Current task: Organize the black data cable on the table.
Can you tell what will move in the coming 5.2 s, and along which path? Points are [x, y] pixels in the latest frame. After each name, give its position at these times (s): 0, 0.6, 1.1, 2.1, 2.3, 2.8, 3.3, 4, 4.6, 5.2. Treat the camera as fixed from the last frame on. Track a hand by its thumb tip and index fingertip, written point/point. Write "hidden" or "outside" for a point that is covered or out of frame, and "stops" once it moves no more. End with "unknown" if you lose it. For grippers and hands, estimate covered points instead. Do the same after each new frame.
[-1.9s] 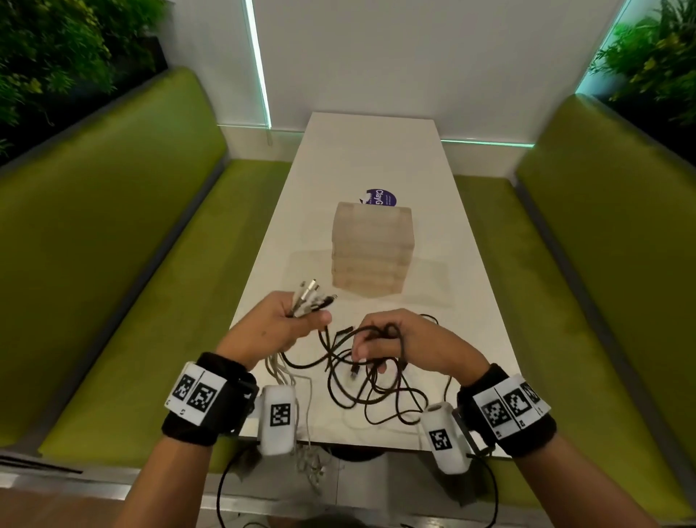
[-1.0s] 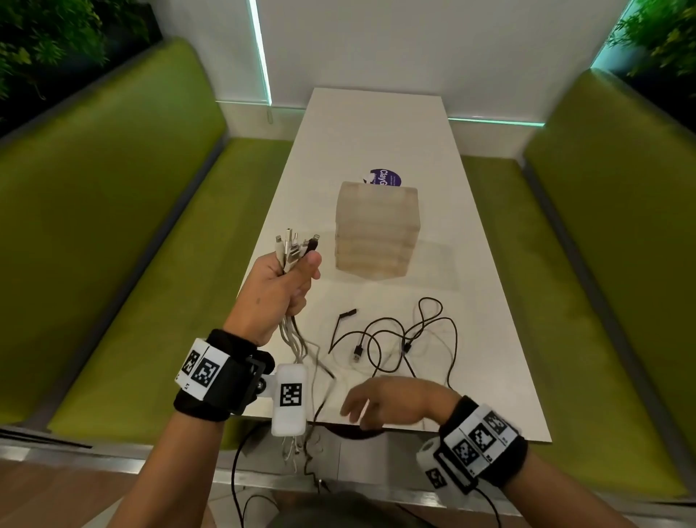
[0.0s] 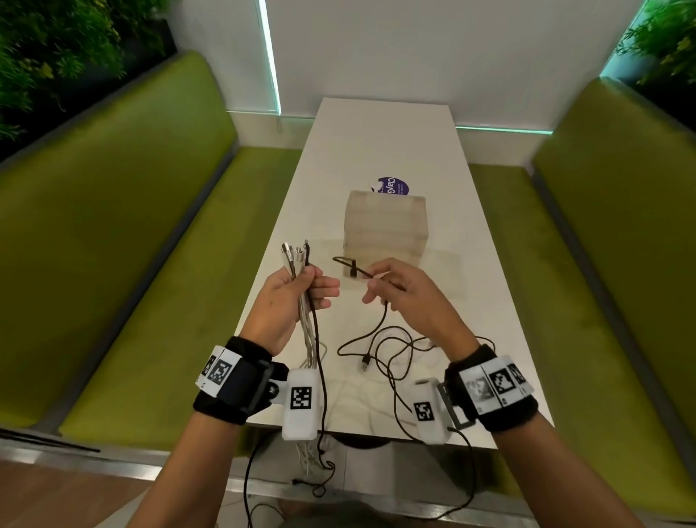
bundle of black and white cables: [308, 318] [314, 316] [288, 313] [328, 328] [355, 334] [319, 326] [262, 310] [295, 338] [303, 354] [306, 359]
black data cable: [381, 327] [385, 335] [381, 328] [394, 303] [445, 286] [390, 281] [343, 246] [351, 347] [350, 394] [356, 416]
left hand: [310, 267]/[322, 276] [307, 259]/[327, 256] [274, 257]/[282, 255] [349, 276]/[350, 292] [383, 288]/[384, 311] [325, 266]/[325, 284] [231, 247]/[237, 263] [315, 284]/[313, 304] [332, 307]/[317, 339] [341, 307]/[336, 333]
right hand: [370, 280]/[365, 277] [368, 333]/[357, 336] [406, 345]/[409, 360] [410, 301]/[402, 318] [395, 292]/[393, 310] [413, 297]/[416, 305] [442, 298]/[447, 302] [377, 439]/[378, 439] [406, 460]/[363, 428] [369, 388]/[361, 396]

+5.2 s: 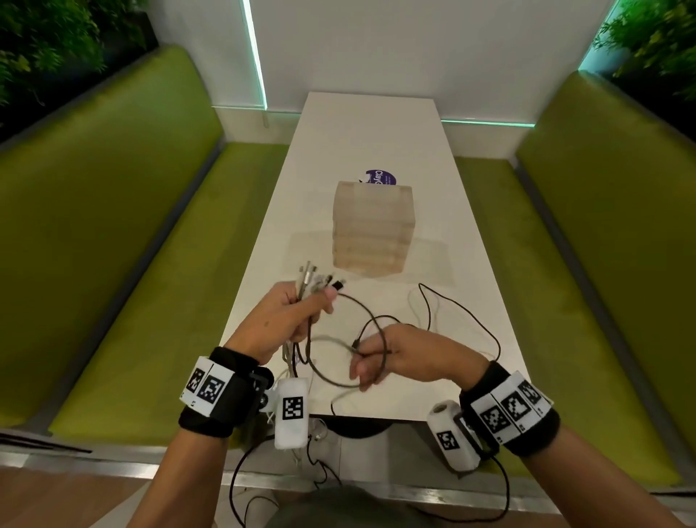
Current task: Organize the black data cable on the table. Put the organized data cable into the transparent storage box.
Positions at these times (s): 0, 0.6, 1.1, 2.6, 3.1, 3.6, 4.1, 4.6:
bundle of black and white cables: [298, 340] [289, 329] [290, 326] [254, 288] [317, 312] [383, 232] [408, 181] [375, 216]
black data cable: [346, 381] [331, 390] [331, 378] hidden hidden hidden hidden hidden
black data cable: [428, 310] [428, 310] [428, 308] [354, 333] [372, 357] hidden hidden hidden
left hand: [331, 289]/[327, 314] [317, 274]/[291, 297] [309, 268]/[310, 286] [208, 222]/[221, 235] [315, 235]/[321, 254] [354, 122]/[447, 156] [409, 108]/[387, 86] [402, 146]/[412, 162]
right hand: [360, 368]/[353, 375] [380, 317]/[363, 299] [380, 328]/[375, 329] [412, 388]/[412, 393] [394, 332]/[385, 322] [384, 184]/[381, 198] [405, 75]/[396, 100] [429, 168]/[462, 24]

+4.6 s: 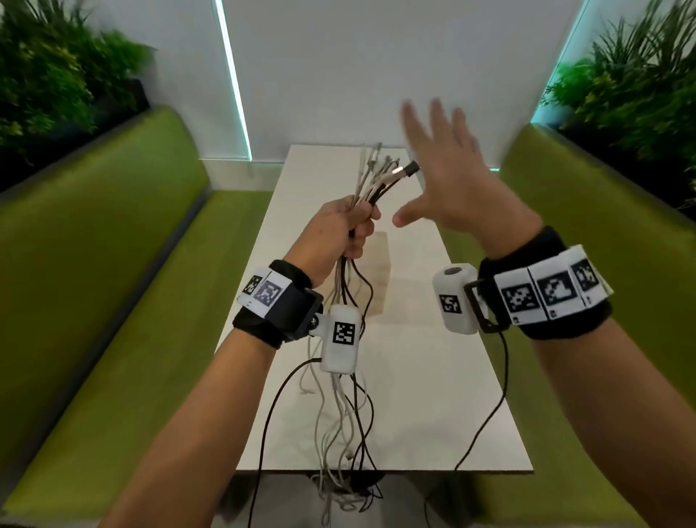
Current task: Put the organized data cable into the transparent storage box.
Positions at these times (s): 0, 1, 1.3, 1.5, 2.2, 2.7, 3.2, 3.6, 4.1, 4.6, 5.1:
bundle of black and white cables: [345, 267] [334, 254] [343, 254] [346, 259] [353, 272] [383, 229] [392, 233] [343, 262] [362, 294] [374, 238] [386, 171]
left hand: [366, 205]/[375, 219] [338, 205]/[349, 222] [329, 185]/[346, 188] [336, 198]/[353, 188] [362, 177]/[365, 202] [386, 243]/[391, 263] [351, 231]/[355, 271] [307, 204]/[372, 282] [383, 297]/[380, 309] [385, 252]/[383, 276] [363, 206]/[375, 236]
right hand: [390, 223]/[408, 107] [376, 179]/[377, 188] [342, 228]/[348, 241] [330, 254]/[343, 270] [339, 254]/[341, 281] [381, 161]/[378, 185] [381, 179]/[383, 196] [373, 276]/[363, 275] [383, 297]/[385, 282] [396, 236]/[405, 229] [409, 174]/[436, 177]

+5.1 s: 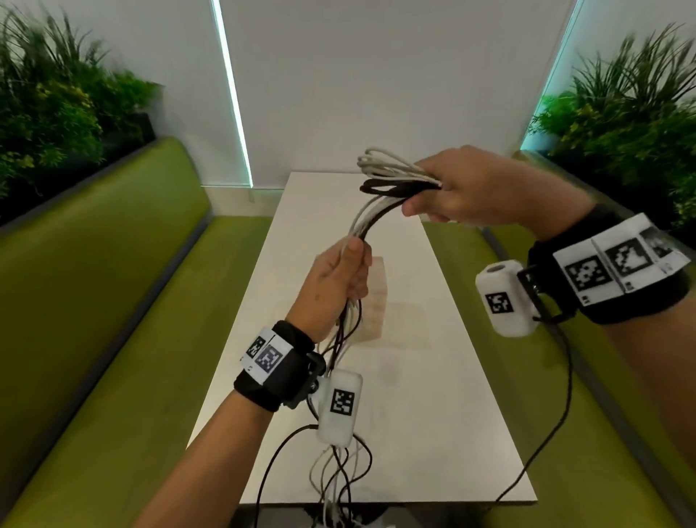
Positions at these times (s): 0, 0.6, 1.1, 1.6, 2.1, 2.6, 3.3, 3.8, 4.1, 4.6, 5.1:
bundle of black and white cables: [378, 205] [344, 261] [343, 273] [349, 267] [407, 219] [424, 208] [380, 308] [377, 281] [388, 224] [352, 273] [363, 275]
left hand: [357, 237]/[369, 265] [306, 210]/[344, 217] [359, 237]/[352, 233] [365, 225]/[359, 220] [376, 269]/[382, 299] [346, 267]/[349, 292] [398, 285]/[410, 316] [364, 290]/[398, 290] [365, 280]/[377, 303] [318, 239]/[326, 225] [341, 230]/[344, 230]
right hand: [399, 207]/[425, 210] [323, 293]/[348, 287] [324, 291]/[335, 309] [330, 272]/[341, 299] [391, 188]/[390, 205] [383, 221]/[395, 222] [390, 293]/[384, 293] [387, 287]/[386, 269] [393, 231]/[408, 219] [325, 297]/[343, 290] [336, 297]/[334, 277]

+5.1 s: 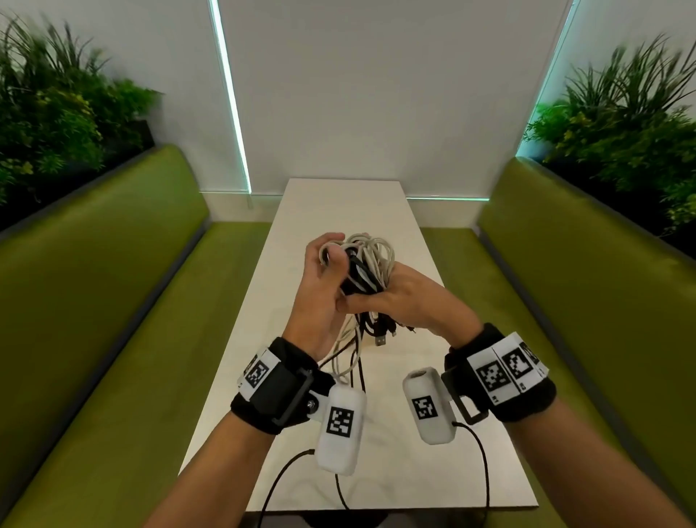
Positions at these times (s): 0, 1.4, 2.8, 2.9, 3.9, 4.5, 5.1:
bundle of black and white cables: [364, 281] [369, 275] [385, 279] [389, 280] [397, 252] [397, 252] [366, 280]
left hand: [343, 237]/[345, 237] [364, 280]/[335, 235] [358, 282]/[362, 304] [366, 286]/[373, 308] [369, 294]/[385, 321] [337, 254]/[354, 266] [356, 244]/[347, 238]
right hand: [338, 303]/[335, 283] [342, 286]/[348, 298] [385, 312]/[391, 292] [388, 311]/[383, 266] [401, 259]/[402, 251] [381, 275]/[392, 282] [342, 304]/[341, 288]

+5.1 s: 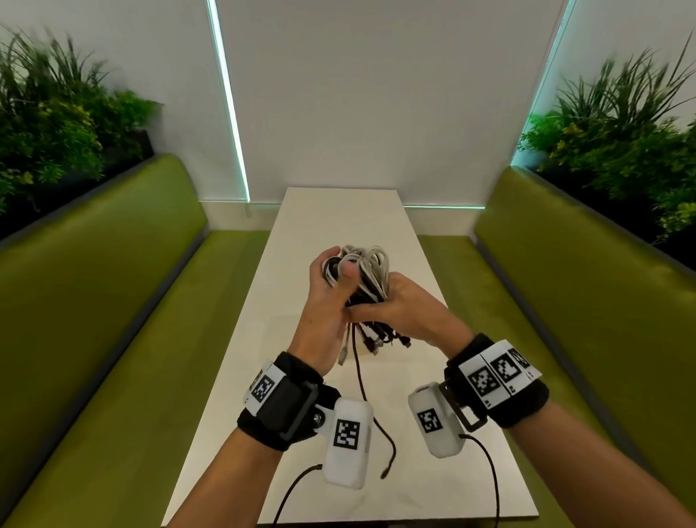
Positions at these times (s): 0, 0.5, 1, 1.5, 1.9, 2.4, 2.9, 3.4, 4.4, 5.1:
bundle of black and white cables: [364, 288] [358, 304] [397, 264] [405, 272] [384, 279] [365, 294] [424, 258] [392, 284] [339, 307] [265, 349]
translucent storage box: [359, 332] [359, 332] [359, 332] [359, 332] [359, 332] [359, 332] [359, 332] [359, 332] [359, 332] [339, 300]
left hand: [355, 254]/[346, 247] [380, 276]/[365, 263] [383, 314]/[379, 298] [350, 270]/[358, 285] [353, 259]/[347, 239] [384, 264]/[366, 262] [382, 328]/[386, 323] [359, 284]/[351, 270] [362, 299]/[344, 270] [280, 332]/[266, 322]
right hand: [341, 312]/[340, 297] [337, 331]/[332, 309] [369, 276]/[374, 282] [382, 292]/[383, 278] [354, 299]/[360, 282] [348, 319]/[341, 303] [390, 260]/[392, 259] [366, 309]/[363, 276] [324, 341]/[315, 319] [321, 329]/[328, 314]

